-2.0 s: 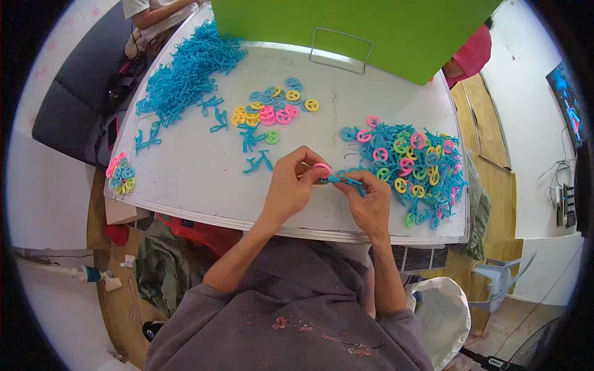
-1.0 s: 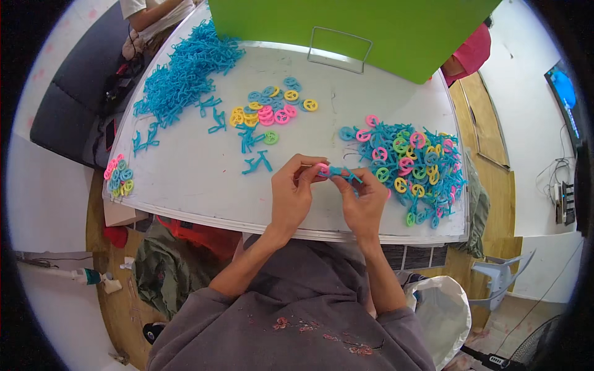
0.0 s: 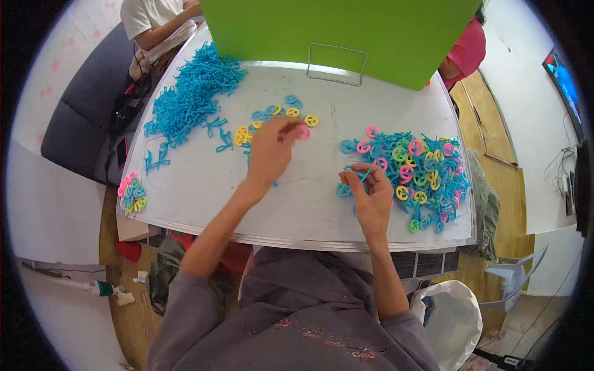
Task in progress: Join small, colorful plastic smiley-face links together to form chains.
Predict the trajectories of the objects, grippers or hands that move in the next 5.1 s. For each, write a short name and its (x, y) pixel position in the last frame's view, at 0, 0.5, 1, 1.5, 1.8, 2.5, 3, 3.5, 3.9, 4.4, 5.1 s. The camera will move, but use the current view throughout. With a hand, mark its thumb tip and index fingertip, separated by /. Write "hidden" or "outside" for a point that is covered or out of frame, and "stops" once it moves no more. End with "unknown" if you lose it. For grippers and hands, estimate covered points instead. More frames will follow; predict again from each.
pink smiley-face link: hidden hidden hidden (338, 200) (337, 196) (334, 200) (328, 199) (326, 201) (326, 201) (331, 202) hidden
teal plastic clip connector: (362, 176) (345, 184) (347, 183) (345, 177) (347, 178) (345, 179) (336, 181) (334, 183) (337, 182) (335, 185) hidden
pink smiley-face link: (303, 133) (326, 177) (326, 178) (323, 172) (323, 177) (322, 176) (320, 172) (322, 174) (322, 175) (319, 180) hidden
teal plastic clip connector: (262, 178) (262, 178) (262, 178) (262, 178) (262, 178) (262, 178) (262, 178) (262, 178) (262, 178) (262, 178) (321, 193)
left hand: (301, 132)/(300, 125) (323, 172)/(326, 169) (324, 172)/(325, 173) (320, 170)/(320, 168) (321, 172)/(322, 169) (318, 175)/(321, 170) (314, 171)/(318, 162) (315, 171)/(318, 165) (316, 172)/(318, 168) (316, 181)/(320, 171) (314, 204)/(319, 197)
right hand: (350, 171)/(350, 161) (334, 186)/(336, 178) (335, 184)/(337, 178) (335, 180)/(336, 174) (336, 179)/(340, 173) (334, 180)/(336, 177) (332, 182)/(338, 169) (329, 184)/(331, 177) (330, 181)/(330, 177) (335, 189)/(334, 179) (338, 202)/(339, 180)

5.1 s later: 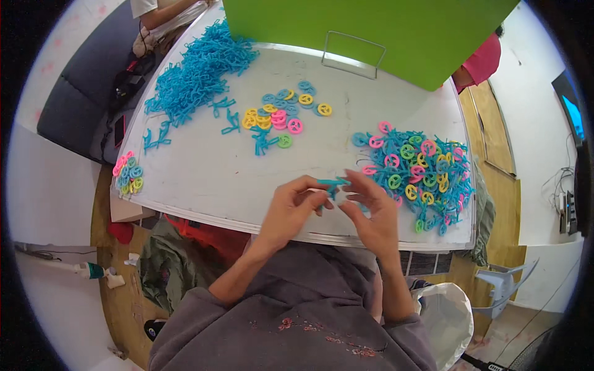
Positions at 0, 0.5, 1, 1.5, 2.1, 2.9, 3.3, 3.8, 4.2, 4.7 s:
teal plastic clip connector: (332, 185) (302, 163) (311, 179) (362, 169) (352, 187) (349, 190) (351, 184) (349, 179) stops
yellow smiley-face link: (324, 109) (324, 109) (324, 109) (326, 110) (328, 170) (329, 178) (331, 178) (329, 176) stops
left hand: (324, 195)/(330, 189) (285, 151)/(290, 138) (290, 120)/(294, 107) (324, 118)/(326, 107) (324, 165)/(329, 161) (329, 173)/(329, 174) (328, 174)/(331, 174) (324, 172)/(329, 170) (317, 171)/(325, 168) (316, 172)/(323, 170)
right hand: (349, 196)/(352, 173) (336, 189)/(335, 170) (306, 184)/(307, 171) (350, 173)/(356, 157) (343, 192)/(351, 175) (347, 195)/(345, 182) (343, 187)/(346, 180) (342, 181)/(342, 175) stops

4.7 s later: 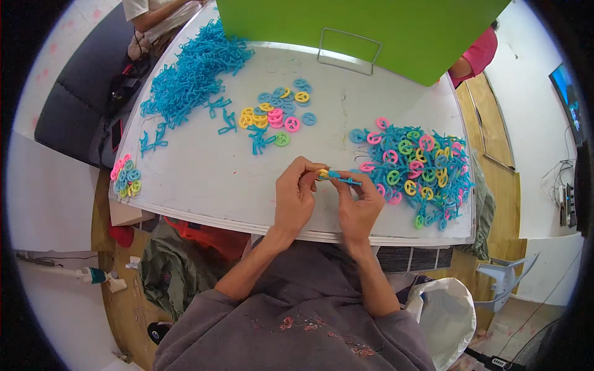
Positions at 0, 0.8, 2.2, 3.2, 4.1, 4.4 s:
teal plastic clip connector: (344, 178) (340, 159) (338, 181) (334, 177) (331, 176) (328, 183)
yellow smiley-face link: (323, 173) (323, 181) (346, 193) (342, 192) (327, 195) (331, 202)
left hand: (313, 170)/(321, 167) (320, 190)/(323, 182) (310, 173)/(306, 170) (310, 173)/(313, 167) stops
right hand: (336, 179)/(340, 173) (333, 171)/(338, 154) (325, 187)/(326, 173) (326, 181)/(332, 167) (327, 179)/(330, 174) (331, 186)/(328, 175)

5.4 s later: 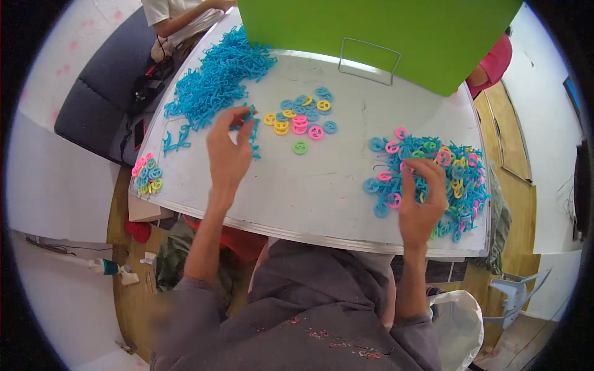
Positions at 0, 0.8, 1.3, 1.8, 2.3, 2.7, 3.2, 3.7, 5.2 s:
teal plastic clip connector: (251, 116) (362, 165) (363, 161) (361, 175) (363, 172) (363, 172) (364, 174) (381, 159) (367, 176)
pink smiley-face link: (316, 133) (316, 133) (325, 147) (335, 162) (346, 168) (345, 169) (343, 170) (362, 181) (374, 188)
pink smiley-face link: hidden hidden hidden (297, 119) (297, 119) (297, 119) (297, 119) (297, 119) (342, 170)
light blue smiley-face link: hidden hidden (315, 133) (325, 144) stops
left hand: (258, 128)/(258, 116) (314, 135)/(318, 119) (311, 132)/(317, 124) (329, 159)/(336, 151) (329, 168)/(340, 163) (330, 170)/(341, 164) (332, 169)/(343, 160) (326, 156)/(327, 141) (344, 169)/(341, 167)
right hand: (404, 173)/(409, 159) (363, 168)/(364, 165) (361, 168)/(364, 158) (355, 177)/(355, 169) (356, 175)/(355, 173) (358, 173)/(353, 175) (359, 173)/(362, 170) (370, 162)/(374, 148) (353, 178)/(355, 171)

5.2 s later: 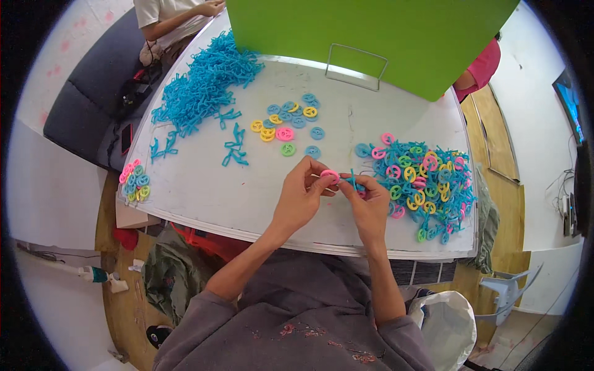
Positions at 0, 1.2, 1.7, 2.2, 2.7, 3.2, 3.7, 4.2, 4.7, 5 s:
teal plastic clip connector: (354, 182) (335, 185) (339, 181) (330, 181) hidden hidden hidden hidden hidden hidden
pink smiley-face link: (361, 194) (330, 203) (330, 201) (329, 200) hidden hidden hidden hidden hidden hidden
teal plastic clip connector: (235, 156) (235, 156) (235, 156) (235, 156) (236, 157) (262, 176) (353, 176) (358, 174) stops
left hand: (331, 176)/(329, 174) (321, 172)/(325, 165) (320, 172)/(324, 165) (317, 170)/(324, 165) (237, 163)/(236, 145) (254, 189)/(252, 170) (308, 144)/(306, 140) (322, 151)/(299, 160) (315, 134)/(323, 122) (310, 158)/(313, 145)
right hand: (340, 184)/(342, 177) (334, 185)/(337, 178) (336, 180)/(337, 177) (337, 187)/(335, 175) (456, 166)/(460, 152) (384, 190)/(397, 162) (354, 181)/(356, 175) (360, 177)/(361, 171) (362, 177)/(366, 166) (359, 179)/(363, 173)

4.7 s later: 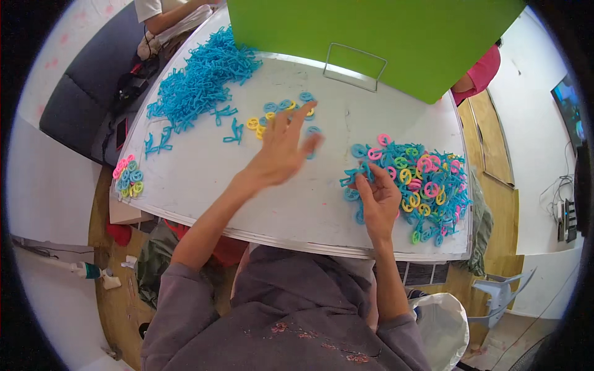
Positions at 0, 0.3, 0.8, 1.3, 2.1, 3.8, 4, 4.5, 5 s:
teal plastic clip connector: (357, 174) (358, 178) (347, 185) (343, 186) (347, 180) (351, 146) (358, 143) (356, 147) (350, 149)
light blue smiley-face link: (309, 153) (309, 153) (327, 175) (323, 176) (328, 179) (349, 167) (354, 168) (351, 166) (346, 169)
light blue smiley-face link: (314, 132) (314, 132) (314, 132) (314, 132) (314, 132) (318, 141) (332, 132) (335, 141) (329, 143)
left hand: (313, 133)/(321, 122) (306, 157)/(311, 144) (327, 173)/(322, 169) (324, 173)/(320, 171) (321, 174)/(324, 174) (315, 141)/(317, 130) (329, 136)/(330, 129) (336, 140)/(337, 140) (325, 144)/(327, 141)
right hand: (359, 178)/(362, 167) (356, 181)/(360, 175) (350, 190)/(344, 179) (343, 190)/(340, 184) (337, 185)/(338, 186) (341, 149)/(337, 140) (350, 148)/(350, 139) (344, 153)/(346, 143) (339, 155)/(343, 147)

